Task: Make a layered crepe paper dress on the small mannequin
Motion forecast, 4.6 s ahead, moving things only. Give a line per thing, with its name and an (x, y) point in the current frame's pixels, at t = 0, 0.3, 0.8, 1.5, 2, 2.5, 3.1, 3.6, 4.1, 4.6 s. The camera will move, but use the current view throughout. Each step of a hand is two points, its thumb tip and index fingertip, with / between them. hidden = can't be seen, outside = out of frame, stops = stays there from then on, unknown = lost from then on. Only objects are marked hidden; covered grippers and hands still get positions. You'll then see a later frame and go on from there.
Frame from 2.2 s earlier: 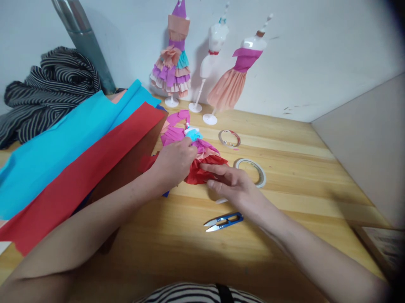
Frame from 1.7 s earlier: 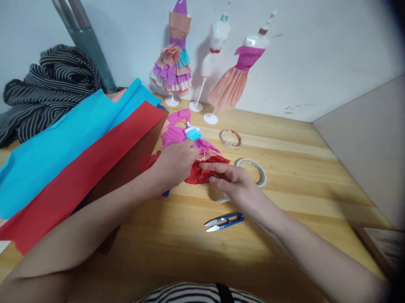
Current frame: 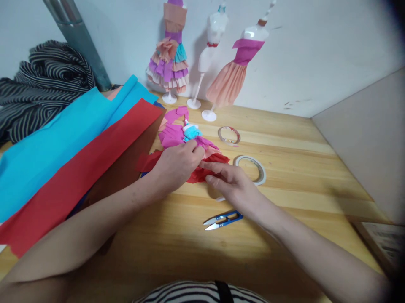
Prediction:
left hand: (194, 157)/(193, 160) (188, 153)/(191, 159) (191, 154)/(191, 159) (184, 163)/(188, 167) (206, 191)/(206, 202) (200, 174)/(198, 186) (197, 169)/(195, 174) stops
right hand: (204, 177)/(191, 169) (205, 177)/(191, 172) (201, 177)/(191, 167) (203, 183)/(191, 177) (202, 182)/(192, 170) (210, 183)/(198, 173) (210, 184)/(198, 176) (226, 188)/(211, 183) (215, 199)/(208, 187) (204, 205)/(191, 180)

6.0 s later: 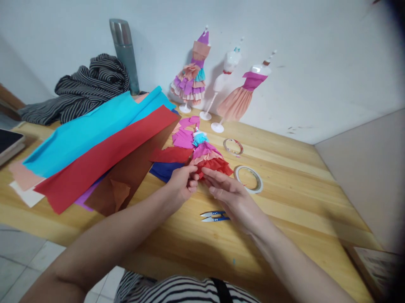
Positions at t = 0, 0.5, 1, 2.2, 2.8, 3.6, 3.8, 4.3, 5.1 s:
left hand: (198, 169)/(197, 170) (198, 167)/(198, 169) (196, 171)/(196, 176) (196, 157)/(195, 163) (196, 160)/(198, 167) (197, 164)/(195, 165) (212, 177)/(201, 161) (199, 161)/(201, 159) (202, 162)/(205, 158)
right hand: (206, 188)/(202, 170) (213, 185)/(210, 170) (201, 182)/(197, 169) (198, 174)/(196, 161) (198, 174)/(192, 170) (226, 180)/(219, 180) (227, 160)/(221, 157) (220, 153)/(215, 155) (228, 167)/(219, 163)

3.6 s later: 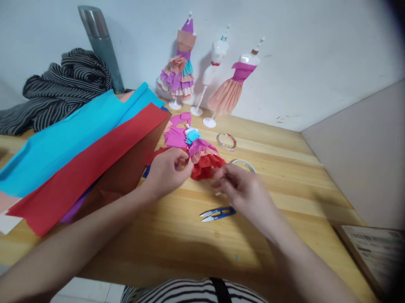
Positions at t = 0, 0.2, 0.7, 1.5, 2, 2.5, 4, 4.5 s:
left hand: (191, 165)/(189, 166) (208, 176)/(195, 161) (194, 161)/(195, 158) (197, 161)/(199, 157) (199, 172)/(203, 163) (208, 158)/(209, 153) (207, 159)/(212, 150) (200, 157)/(205, 153)
right hand: (222, 179)/(215, 179) (222, 157)/(215, 155) (215, 151)/(209, 153) (223, 165)/(214, 162) (211, 155)/(205, 154) (213, 149)/(207, 152) (217, 152)/(201, 147) (219, 156)/(204, 153)

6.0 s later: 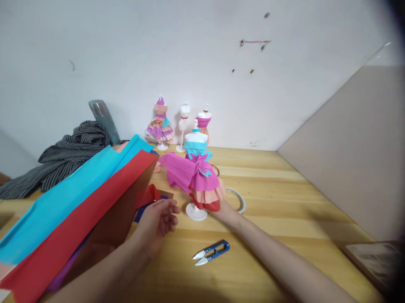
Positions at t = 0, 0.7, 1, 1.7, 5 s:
small mannequin in blue, magenta, peach and red layered dress: hidden (202, 171) (206, 172) (204, 171) (191, 174)
pleated magenta crepe paper piece: hidden (195, 183) (181, 186) (151, 198) (149, 178)
left hand: (172, 203)/(175, 203) (198, 196)/(182, 168) (187, 180)/(184, 183) (151, 186)/(154, 190) (188, 192)/(187, 198)

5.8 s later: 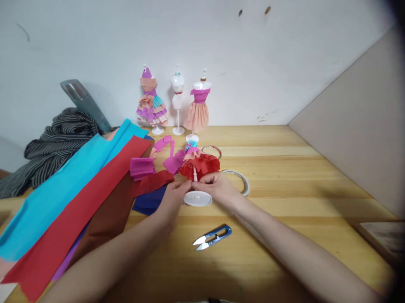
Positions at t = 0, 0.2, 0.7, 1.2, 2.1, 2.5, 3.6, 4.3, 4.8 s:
small mannequin in blue, magenta, peach and red layered dress: (196, 163) (193, 167) (193, 172) (202, 173) (188, 180) (189, 180) (185, 178) stops
left hand: (197, 181)/(196, 190) (195, 185)/(192, 195) (189, 197)/(188, 202) (220, 224)/(223, 208) (191, 205)/(190, 214) (194, 191)/(190, 201) (192, 181)/(190, 182) (197, 195)/(191, 178) (199, 193)/(192, 177)
right hand: (189, 184)/(202, 195) (186, 188)/(198, 197) (197, 199)/(212, 208) (236, 183)/(234, 174) (200, 178)/(192, 175) (196, 174)/(193, 175) (192, 177)/(183, 178) (189, 187)/(177, 178) (189, 190)/(176, 173)

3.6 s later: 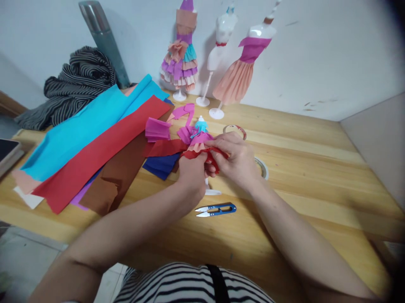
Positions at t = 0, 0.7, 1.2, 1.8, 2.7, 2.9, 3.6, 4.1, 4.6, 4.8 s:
left hand: (209, 152)/(208, 152) (215, 165)/(212, 147) (219, 162)/(214, 146) (213, 162)/(207, 152) (217, 153)/(210, 146) (213, 158)/(207, 151) (207, 147)/(203, 144) (209, 148)/(207, 145) (212, 153)/(207, 146) (215, 153)/(207, 147)
right hand: (213, 147)/(201, 147) (209, 155)/(196, 144) (209, 157)/(197, 138) (212, 157)/(202, 138) (220, 148)/(211, 147) (226, 149)/(218, 148) (220, 155)/(214, 155) (211, 153)/(210, 152) (217, 145)/(217, 150) (217, 141)/(219, 147)

